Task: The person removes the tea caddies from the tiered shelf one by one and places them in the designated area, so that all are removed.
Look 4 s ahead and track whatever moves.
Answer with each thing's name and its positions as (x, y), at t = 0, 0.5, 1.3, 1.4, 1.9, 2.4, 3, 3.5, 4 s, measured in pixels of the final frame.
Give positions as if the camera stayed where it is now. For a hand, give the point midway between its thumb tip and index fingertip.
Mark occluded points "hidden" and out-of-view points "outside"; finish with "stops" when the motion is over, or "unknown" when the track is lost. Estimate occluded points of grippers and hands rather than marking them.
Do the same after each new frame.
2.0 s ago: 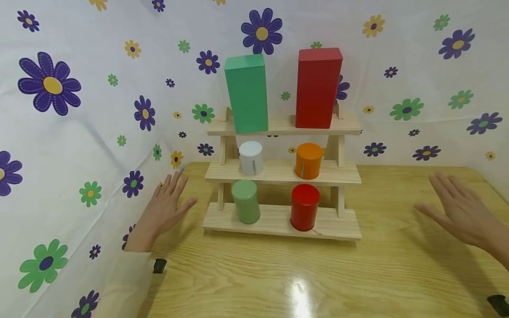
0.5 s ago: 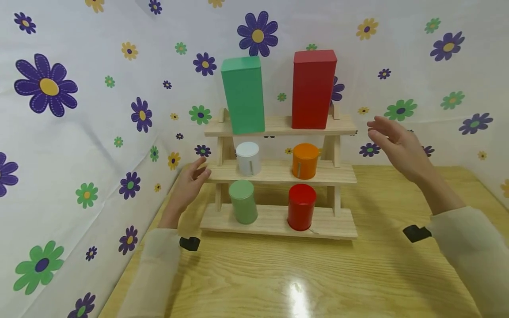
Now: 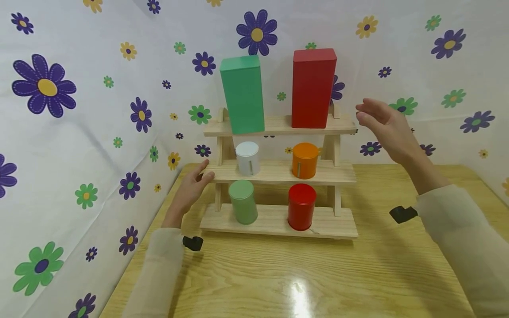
tall red rectangular tin: (313, 88) (313, 88) (313, 88) (313, 88) (312, 88) (313, 89) (318, 91) (330, 90) (347, 88)
right hand: (357, 109) (340, 95) (324, 90) (323, 90) (320, 87) (319, 90) (322, 93) (334, 90) (350, 86)

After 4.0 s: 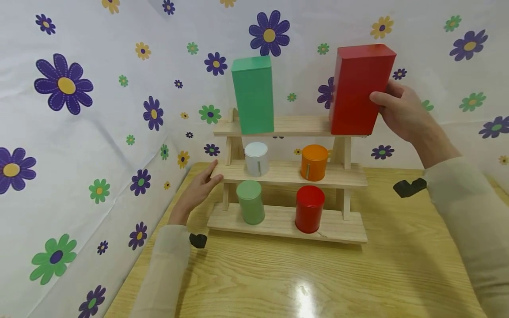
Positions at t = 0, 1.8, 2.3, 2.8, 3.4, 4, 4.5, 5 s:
tall red rectangular tin: (360, 89) hidden hidden hidden (399, 148) (389, 158) hidden hidden

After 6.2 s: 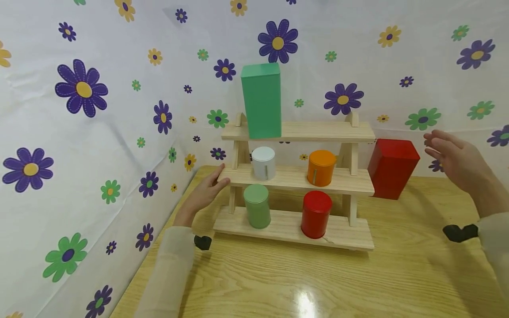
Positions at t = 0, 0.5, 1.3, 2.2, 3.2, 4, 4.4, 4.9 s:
tall green rectangular tin: (262, 101) (262, 101) (262, 101) (262, 101) (262, 100) (286, 97) (307, 94) (341, 89)
right hand: (425, 137) (408, 115) (336, 99) (289, 96) (274, 97) (293, 95) (313, 92) (345, 86)

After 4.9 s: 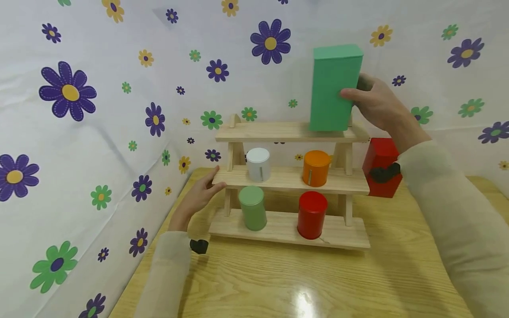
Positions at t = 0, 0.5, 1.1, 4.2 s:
tall green rectangular tin: (334, 88) (358, 83) (397, 82) (447, 156)
right hand: (338, 86) (362, 81) (399, 80) (453, 147)

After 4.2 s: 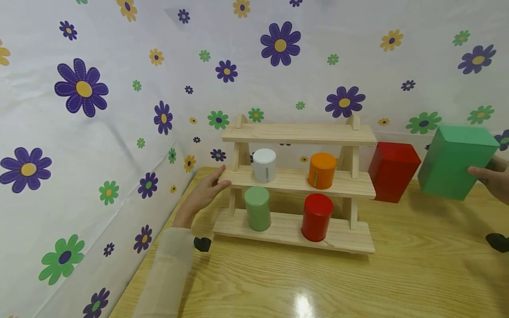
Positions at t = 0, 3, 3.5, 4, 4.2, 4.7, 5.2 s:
tall green rectangular tin: (456, 162) (442, 176) stops

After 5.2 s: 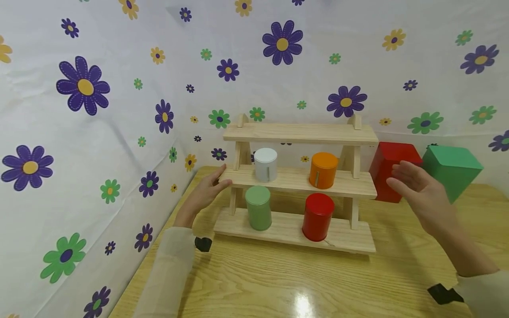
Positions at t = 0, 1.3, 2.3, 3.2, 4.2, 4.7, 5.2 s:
orange round tin: (323, 170) (324, 170) (333, 170) (381, 164) (426, 171) (418, 171) (412, 183)
right hand: (390, 171) (327, 163) (332, 162) (380, 157) (420, 163) (414, 162) (409, 173)

